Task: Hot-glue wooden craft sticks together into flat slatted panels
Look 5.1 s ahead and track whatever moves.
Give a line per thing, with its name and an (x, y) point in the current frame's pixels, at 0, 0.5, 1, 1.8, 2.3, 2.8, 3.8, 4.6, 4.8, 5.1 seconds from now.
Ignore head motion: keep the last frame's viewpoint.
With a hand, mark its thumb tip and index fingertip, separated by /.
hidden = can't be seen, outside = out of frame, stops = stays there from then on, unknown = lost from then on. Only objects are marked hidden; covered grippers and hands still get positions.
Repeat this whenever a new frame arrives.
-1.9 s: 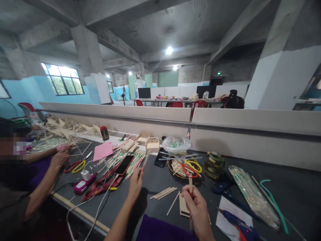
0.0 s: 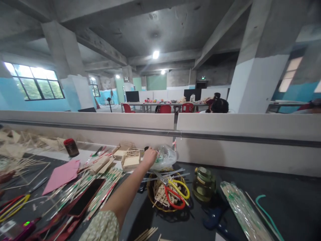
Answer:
chopstick in red-printed wrapper: hidden hidden outside outside (145, 235) (122, 217) stops
bare wooden stick: hidden hidden outside outside outside outside (132, 192) stops

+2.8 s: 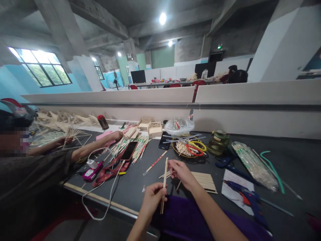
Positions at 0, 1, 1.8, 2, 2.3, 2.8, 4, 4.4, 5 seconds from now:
bare wooden stick: (165, 185) (171, 178) (200, 188) (199, 191) (193, 191) (197, 184) (194, 184) stops
bare wooden stick: (163, 185) (159, 149) stops
left hand: (169, 188)/(168, 188) (172, 181)/(174, 184) (185, 184)/(187, 185) (184, 184)/(187, 185) (171, 181)/(177, 181) (183, 188)/(183, 176) (180, 179)/(183, 179) stops
right hand: (168, 161)/(167, 165) (176, 163)/(176, 161) (219, 193)/(215, 195) (220, 199)/(212, 195) (217, 201)/(207, 195) (214, 191)/(213, 195) (213, 191)/(209, 190) (214, 193)/(209, 189) (214, 192)/(207, 187)

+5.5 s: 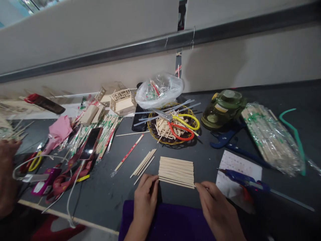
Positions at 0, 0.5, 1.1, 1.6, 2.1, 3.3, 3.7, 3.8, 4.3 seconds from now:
bare wooden stick: (176, 183) (177, 184) (176, 184) (186, 187) (180, 186) (177, 188) (176, 189) (176, 190) (177, 187)
left hand: (157, 181)/(162, 178) (157, 181)/(161, 178) (156, 181)/(160, 179) (158, 184)/(162, 178) (158, 184)/(160, 178) (155, 188)/(159, 182) (155, 188)/(160, 184) (155, 190)/(160, 185) (157, 191)/(159, 183)
right hand: (205, 196)/(196, 185) (207, 198)/(196, 185) (206, 196)/(196, 185) (211, 211)/(208, 204) (209, 203)/(203, 192) (198, 194)/(195, 187) (198, 195)/(194, 190) (199, 195)/(194, 191) (199, 194)/(194, 188)

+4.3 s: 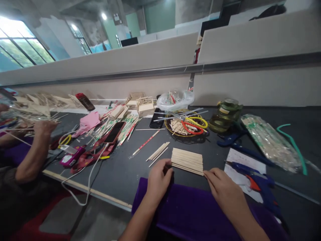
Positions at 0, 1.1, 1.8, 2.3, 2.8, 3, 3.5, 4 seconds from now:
right hand: (208, 177)/(204, 175) (217, 185)/(203, 177) (212, 181)/(204, 177) (213, 181)/(207, 180) (210, 178)/(206, 176) (209, 178)/(205, 175) (208, 178)/(204, 173) (210, 180)/(206, 174)

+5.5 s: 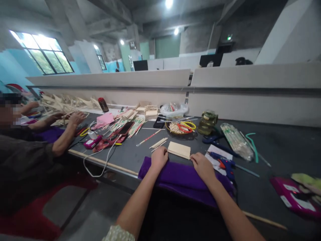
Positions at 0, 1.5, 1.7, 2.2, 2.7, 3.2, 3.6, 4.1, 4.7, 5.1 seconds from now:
left hand: (167, 152)/(167, 151) (168, 151)/(170, 151) (170, 151)/(172, 154) (169, 151)/(171, 155) (169, 152)/(171, 156) (166, 153)/(168, 145) (166, 153)/(167, 146) (166, 152)/(167, 145) stops

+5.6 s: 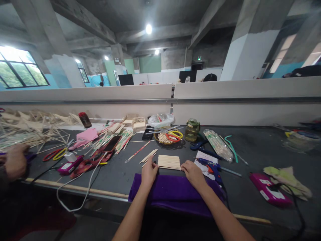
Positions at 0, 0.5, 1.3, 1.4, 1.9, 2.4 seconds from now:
left hand: (156, 167)/(155, 156) (155, 168)/(155, 155) (166, 169)/(171, 169) stops

